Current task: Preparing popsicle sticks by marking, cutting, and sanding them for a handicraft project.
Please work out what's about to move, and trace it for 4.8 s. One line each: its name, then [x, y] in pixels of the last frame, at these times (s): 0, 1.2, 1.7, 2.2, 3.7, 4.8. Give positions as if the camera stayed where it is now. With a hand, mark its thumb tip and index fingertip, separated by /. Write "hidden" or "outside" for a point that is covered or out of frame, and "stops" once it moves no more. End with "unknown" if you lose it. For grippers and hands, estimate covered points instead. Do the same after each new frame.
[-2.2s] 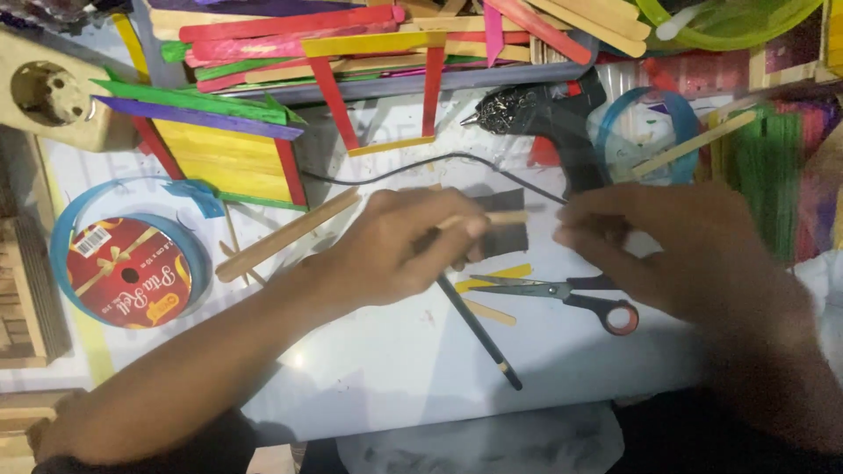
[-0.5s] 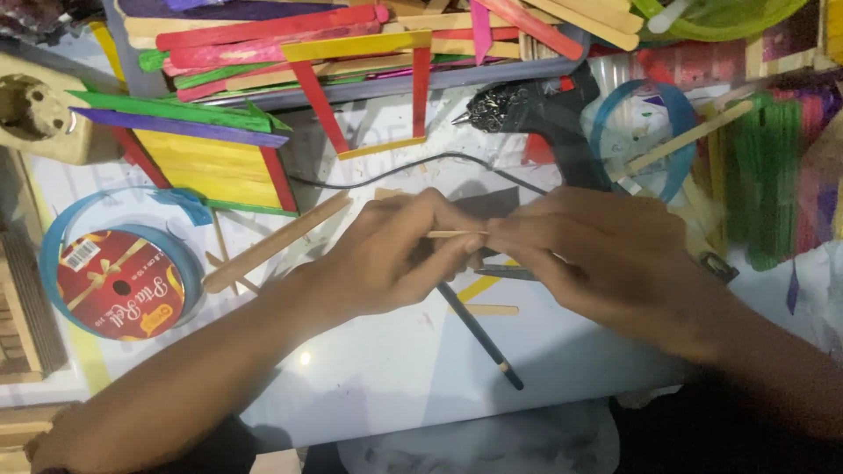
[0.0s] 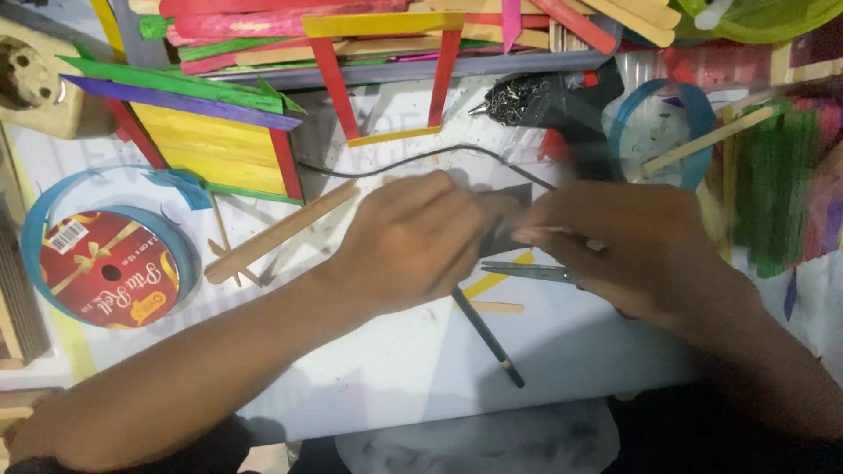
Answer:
plain wooden popsicle stick: [529, 234] hidden hidden hidden [598, 192] hidden
left hand: [482, 212]/[498, 216] [499, 234]/[492, 198] [491, 235]/[488, 196] [492, 235]/[489, 193] [505, 220]/[496, 196] [499, 236]/[480, 205]
right hand: [531, 233]/[534, 236] [532, 230]/[545, 249] [524, 226]/[533, 242] [511, 238]/[519, 238] [557, 209]/[552, 211] [521, 225]/[523, 233]

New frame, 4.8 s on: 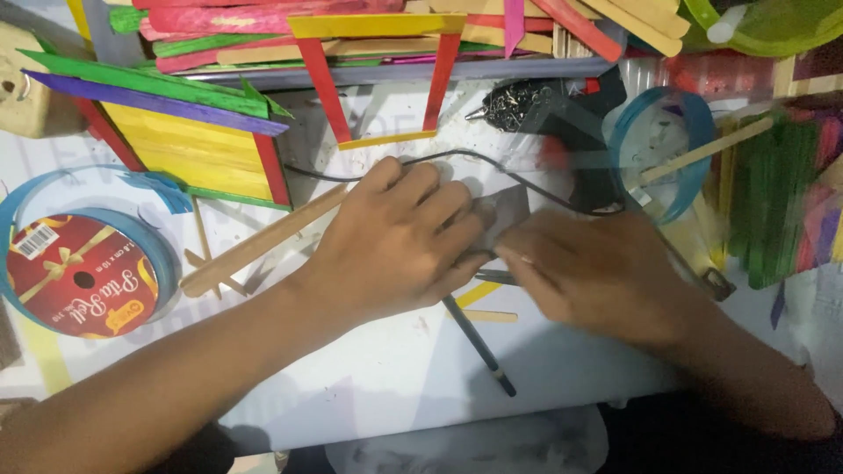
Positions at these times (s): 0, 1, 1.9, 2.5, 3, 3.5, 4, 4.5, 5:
plain wooden popsicle stick: hidden hidden [541, 252] [536, 223] [528, 223] [553, 194] [531, 205] [530, 203] [529, 197]
dark sandpaper square: [503, 213] [512, 232] stops
clear plastic strip: hidden [546, 252] [540, 271] [539, 257] [526, 250] [536, 246] [528, 241] stops
left hand: [492, 244]/[474, 212] [503, 253]/[468, 266] [493, 255]/[474, 267] [499, 242]/[513, 213] [495, 245]/[508, 216] [496, 243]/[512, 217] [491, 237]/[501, 210] [486, 230]/[487, 195] [485, 227]/[494, 200]
right hand: [516, 234]/[517, 243] [599, 243]/[608, 182] [573, 282]/[558, 243] [581, 234]/[561, 212] [568, 233]/[562, 214] [593, 202]/[596, 189] [576, 221]/[568, 193] [559, 230]/[563, 194] [564, 225]/[568, 187]

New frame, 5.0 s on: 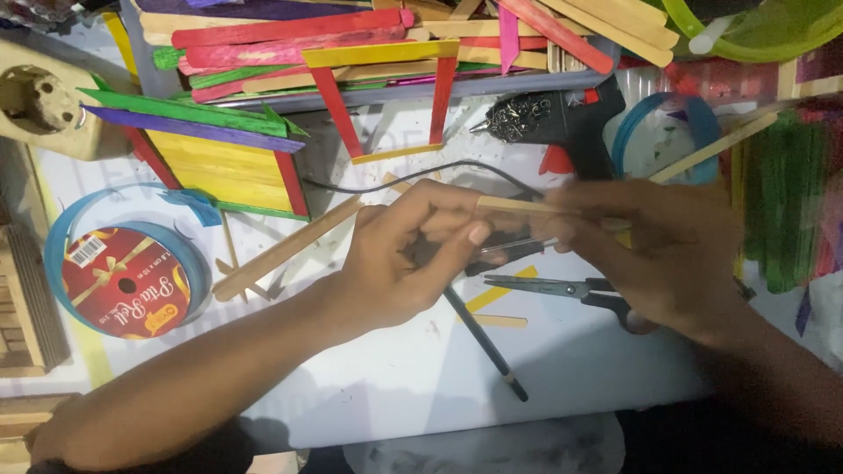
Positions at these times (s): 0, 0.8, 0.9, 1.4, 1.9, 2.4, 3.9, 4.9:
plain wooden popsicle stick: [524, 207] [520, 208] [519, 208] [518, 207] [516, 205] [516, 206] [512, 212] [507, 211]
left hand: [481, 235]/[490, 210] [484, 239]/[494, 214] [483, 238]/[493, 211] [481, 240]/[490, 215] [481, 238]/[490, 214] [482, 236]/[489, 217] [488, 235]/[491, 180] [487, 236]/[497, 192]

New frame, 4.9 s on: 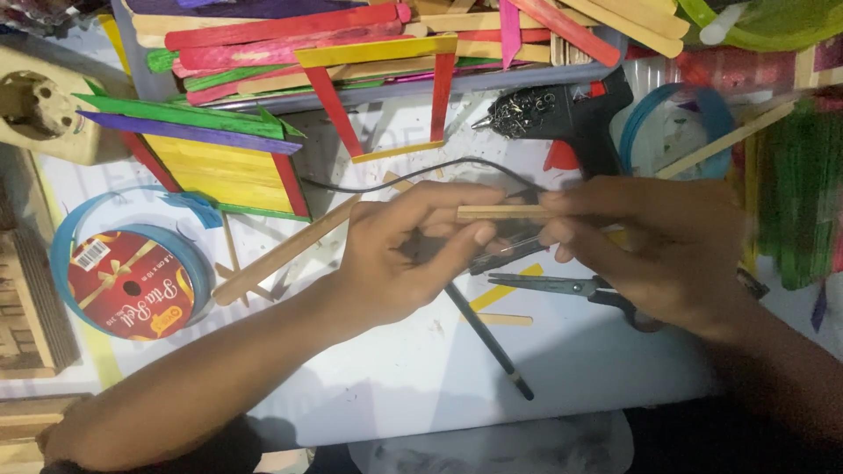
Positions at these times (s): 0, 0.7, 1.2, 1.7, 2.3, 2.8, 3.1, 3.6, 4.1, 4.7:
black pencil: [489, 340] [489, 340] [489, 340] [483, 339] [698, 202] [682, 223] [677, 229] [663, 231] stops
clear plastic strip: [519, 245] [528, 239] [547, 226] [547, 224] [533, 234] [528, 233] stops
right hand: [557, 233]/[557, 203] [602, 214]/[581, 189] [569, 324]/[556, 249] [510, 372]/[484, 359] [711, 217]/[637, 176] [578, 214]/[577, 206] [579, 234]/[563, 214] [560, 231]/[552, 222] [560, 231]/[548, 221] [569, 231]/[544, 229]

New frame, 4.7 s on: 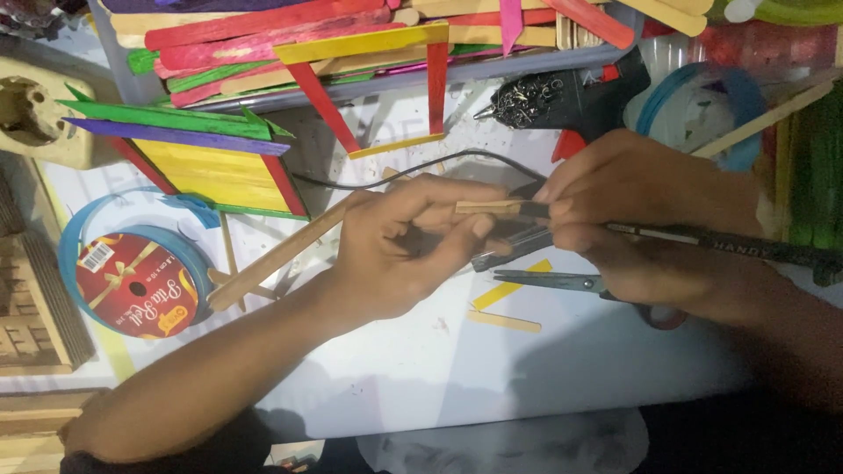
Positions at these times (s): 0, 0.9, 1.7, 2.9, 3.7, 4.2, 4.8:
black pencil: [682, 236] [687, 232] [688, 230] [690, 228] [695, 226] [705, 206] [722, 224]
clear plastic strip: [527, 236] [529, 235] [529, 234] [530, 234] [532, 233] [539, 230] [545, 230]
right hand: [576, 235]/[550, 231] [574, 232]/[556, 232] [569, 230]/[553, 219] [570, 225]/[552, 218] [571, 230]/[552, 218] [603, 214]/[597, 199] [639, 323]/[663, 325]

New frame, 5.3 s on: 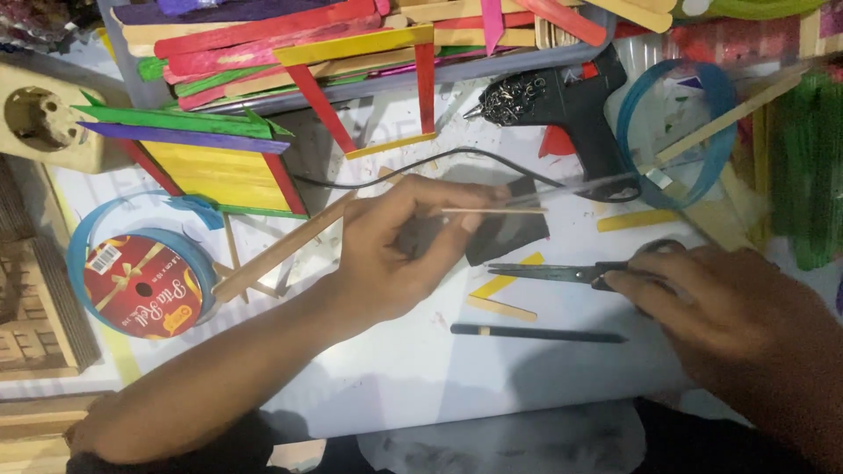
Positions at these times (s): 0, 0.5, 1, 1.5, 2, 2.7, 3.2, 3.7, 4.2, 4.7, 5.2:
plain wooden popsicle stick: [494, 211] [486, 219] [467, 158] [469, 149] [484, 175] stops
black and red scissors: [585, 274] [596, 324] [589, 250] [534, 226] [492, 212] stops
left hand: [473, 217]/[482, 198] [473, 222]/[479, 208] [427, 189]/[448, 163] [422, 184]/[451, 171] [450, 205]/[462, 195] [456, 201]/[460, 210] stops
right hand: [667, 294]/[613, 276] [682, 360]/[648, 323] [621, 321]/[608, 222] [543, 309]/[554, 205] [515, 303]/[515, 202] [532, 326]/[513, 218] [527, 318]/[513, 214] stops

